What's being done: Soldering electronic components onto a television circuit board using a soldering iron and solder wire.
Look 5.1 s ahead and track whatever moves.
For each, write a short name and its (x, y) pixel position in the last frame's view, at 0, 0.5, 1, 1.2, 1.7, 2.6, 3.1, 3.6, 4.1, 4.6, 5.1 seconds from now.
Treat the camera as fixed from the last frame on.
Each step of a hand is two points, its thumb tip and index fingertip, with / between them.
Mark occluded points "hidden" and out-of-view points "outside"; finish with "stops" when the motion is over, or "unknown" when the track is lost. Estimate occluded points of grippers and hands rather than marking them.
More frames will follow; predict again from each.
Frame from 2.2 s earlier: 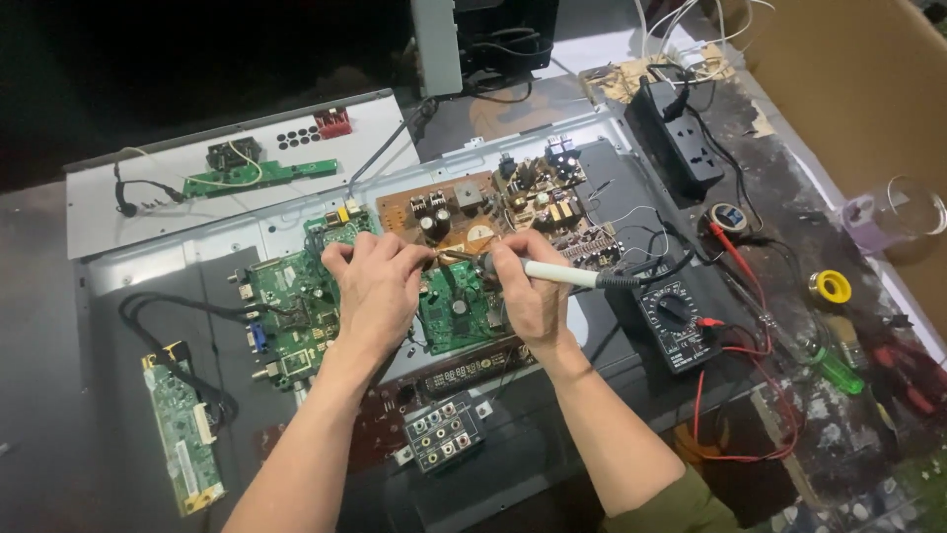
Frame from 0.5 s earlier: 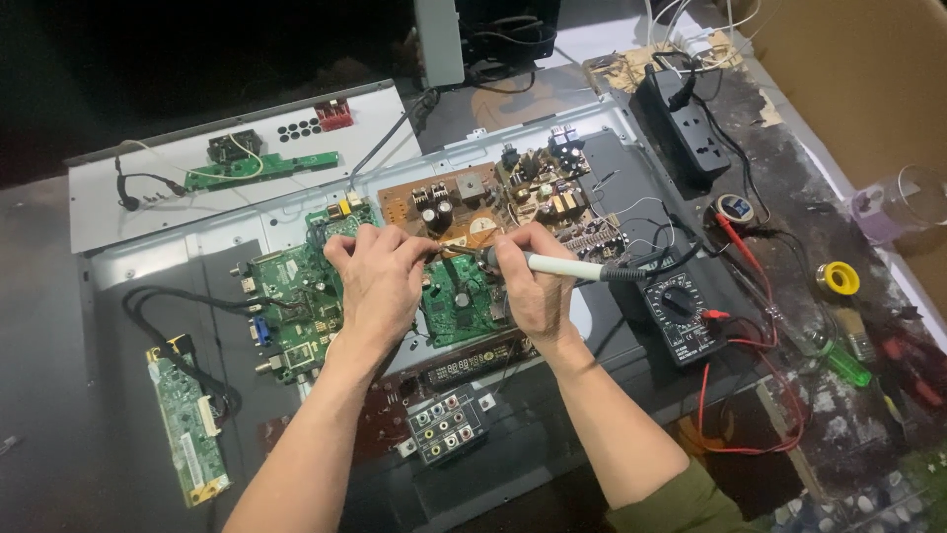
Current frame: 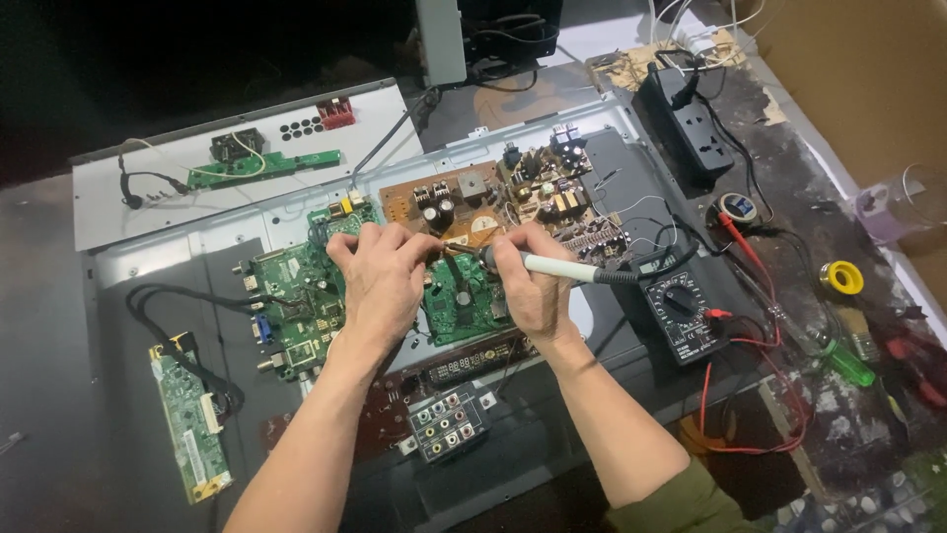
white-handled soldering iron: (540, 264) (545, 261) (543, 260) (542, 262) (540, 262) (541, 260) (540, 262) (535, 260) (567, 234) (777, 215) (737, 231)
left hand: (423, 260)/(434, 253) (422, 260)/(434, 255) (421, 261)/(433, 254) (422, 262)/(432, 254) (422, 261)/(432, 252) (424, 259)/(432, 251) (424, 258)/(431, 252) (424, 256)/(431, 250) (428, 254)/(436, 250) (433, 249)/(437, 245) (433, 247)/(433, 234)
right hand: (499, 235)/(496, 254) (502, 231)/(498, 251) (502, 233)/(497, 253) (500, 235)/(495, 254) (500, 234)/(498, 253) (501, 231)/(498, 252) (498, 233)/(494, 251) (496, 233)/(493, 251) (531, 212)/(529, 233) (750, 195)/(734, 224) (780, 208)/(758, 257)

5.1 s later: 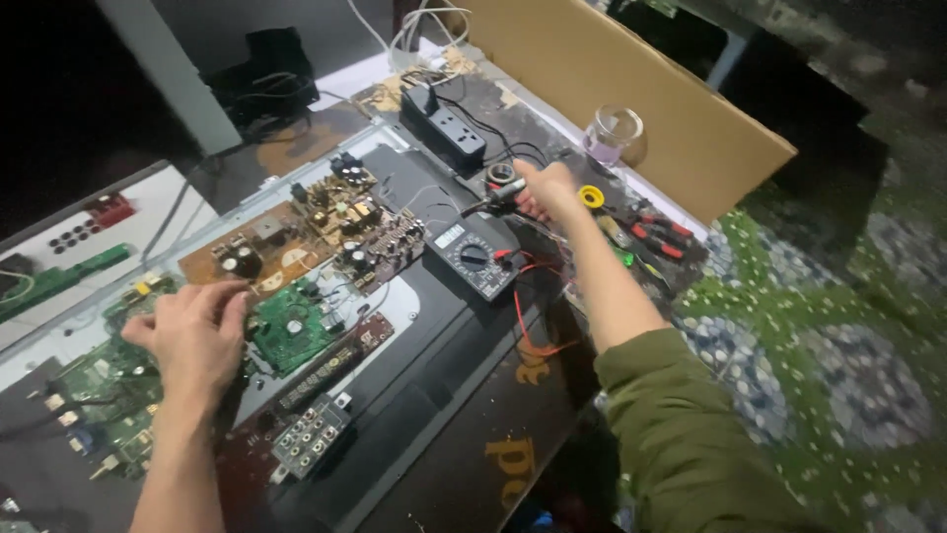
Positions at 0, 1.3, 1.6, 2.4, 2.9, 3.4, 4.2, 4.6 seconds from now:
green-handled screwdriver: (620, 253) (644, 256) (593, 238) (389, 348) (339, 308) (318, 284) (617, 258) (602, 276)
right hand: (518, 163)/(522, 202) (641, 273)/(646, 256) (593, 252)/(591, 243) (396, 336)/(399, 362) (327, 284)/(326, 304) (298, 256)/(296, 274) (604, 257)/(594, 254) (594, 276)/(590, 265)

